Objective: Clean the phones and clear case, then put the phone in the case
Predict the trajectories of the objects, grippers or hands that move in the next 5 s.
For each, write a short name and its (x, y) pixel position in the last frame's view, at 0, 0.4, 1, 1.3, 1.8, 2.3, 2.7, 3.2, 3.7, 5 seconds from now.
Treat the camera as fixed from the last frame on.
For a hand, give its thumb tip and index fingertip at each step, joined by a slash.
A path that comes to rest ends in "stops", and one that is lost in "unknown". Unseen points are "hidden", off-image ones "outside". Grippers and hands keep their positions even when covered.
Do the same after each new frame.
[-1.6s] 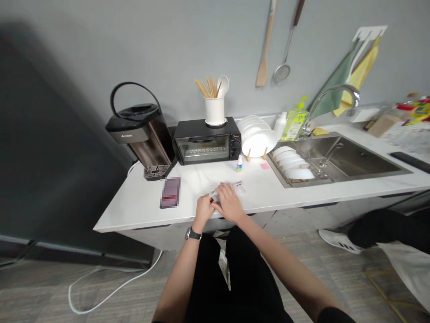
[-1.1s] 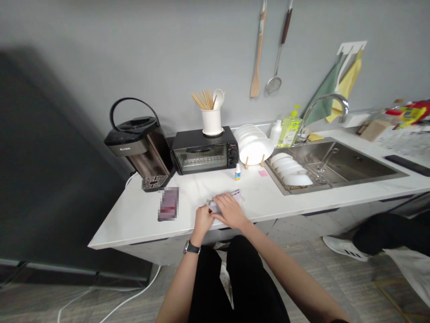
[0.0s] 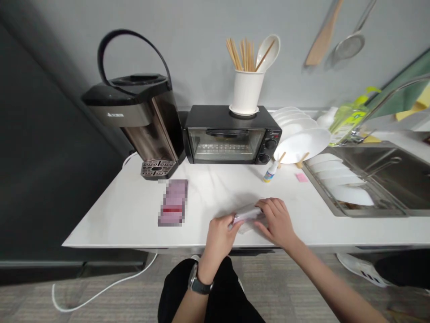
lilac smartphone: (247, 216) (251, 220) (248, 215) (255, 212) (256, 208) (255, 214) (257, 215) (253, 212) (254, 214) (257, 214)
grey cleaning cloth: (254, 214) (258, 217) (251, 215) (241, 217) (243, 213) (253, 219) (256, 216) (239, 218) (244, 217) (252, 212)
left hand: (242, 221)/(241, 226) (248, 221)/(243, 229) (244, 221)/(241, 227) (241, 221)/(241, 225) (241, 219)/(238, 227) (245, 220)/(240, 229) (243, 221)/(243, 229) (238, 224)/(240, 233) (240, 224)/(238, 236) (254, 214)/(254, 210)
right hand: (253, 220)/(253, 207) (259, 222)/(258, 209) (249, 224)/(250, 208) (240, 235)/(237, 209) (240, 231)/(239, 207) (247, 228)/(250, 208) (248, 223)/(250, 206) (237, 227)/(238, 214) (242, 225)/(244, 209) (267, 214)/(256, 204)

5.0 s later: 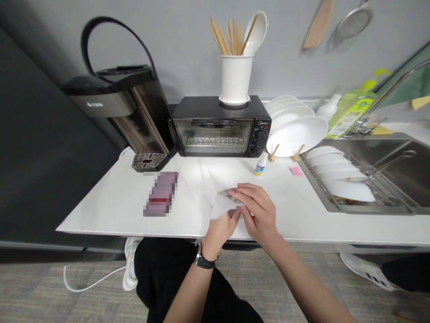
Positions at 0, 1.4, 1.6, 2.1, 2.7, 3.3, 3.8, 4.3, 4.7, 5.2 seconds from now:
lilac smartphone: (241, 206) (244, 197) (241, 200) (244, 198) (246, 195) (246, 197) (245, 199) (246, 196) (240, 199) (242, 198)
grey cleaning cloth: (225, 202) (229, 198) (223, 201) (224, 199) (229, 197) (231, 197) (227, 201) (236, 196) (230, 197) (232, 191)
left hand: (238, 206)/(238, 202) (234, 208)/(234, 212) (234, 208)/(236, 210) (236, 207)/(237, 213) (236, 207)/(239, 211) (235, 208)/(238, 214) (234, 210)/(237, 213) (235, 206)/(237, 205) (234, 210)/(239, 208) unknown
right hand: (241, 204)/(229, 194) (236, 186)/(237, 199) (226, 201)/(229, 203) (226, 203)/(229, 204) (231, 195)/(236, 198) (235, 195)/(238, 201) (230, 198)/(236, 203) (245, 184)/(242, 194) (225, 206)/(229, 207) (232, 190)/(234, 195)

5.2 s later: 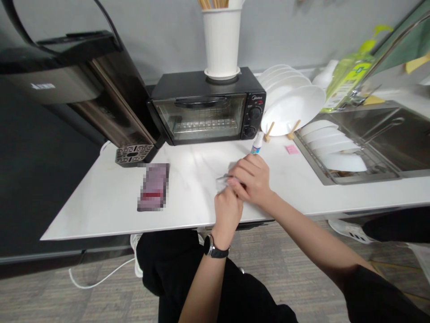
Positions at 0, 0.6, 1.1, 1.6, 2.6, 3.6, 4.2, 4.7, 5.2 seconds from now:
lilac smartphone: (240, 183) (250, 181) (242, 184) (243, 186) (242, 187) (244, 188) (242, 190) (245, 186) (240, 187)
grey cleaning cloth: (229, 177) (245, 177) (225, 191) (234, 195) (241, 186) (248, 185) (234, 196) (251, 179) (222, 200)
right hand: (229, 176)/(232, 181) (252, 167)/(252, 179) (226, 215)/(221, 189) (227, 214)/(228, 189) (230, 205)/(237, 181) (231, 206)/(236, 186) (230, 216)/(232, 188) (230, 214)/(235, 185) (222, 222)/(218, 192)

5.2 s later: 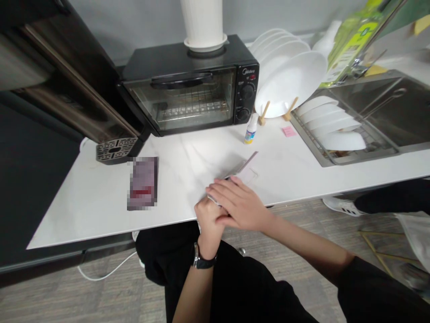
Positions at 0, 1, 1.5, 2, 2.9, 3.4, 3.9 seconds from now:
lilac smartphone: (236, 177) (239, 178) (242, 173) (242, 180) (254, 170) stops
grey cleaning cloth: (216, 193) (224, 179) (235, 171) (232, 176) (278, 167) (278, 153) hidden
left hand: (222, 197)/(224, 205) (241, 178)/(239, 183) (236, 179)/(237, 186) (233, 181)/(235, 188) (244, 180)/(238, 187) (243, 179)/(233, 192) (244, 181)/(235, 192)
right hand: (218, 216)/(211, 185) (240, 176)/(225, 166) (234, 172)/(232, 170) (231, 176)/(244, 183) (276, 155)/(263, 164) (291, 125)/(255, 145) unknown

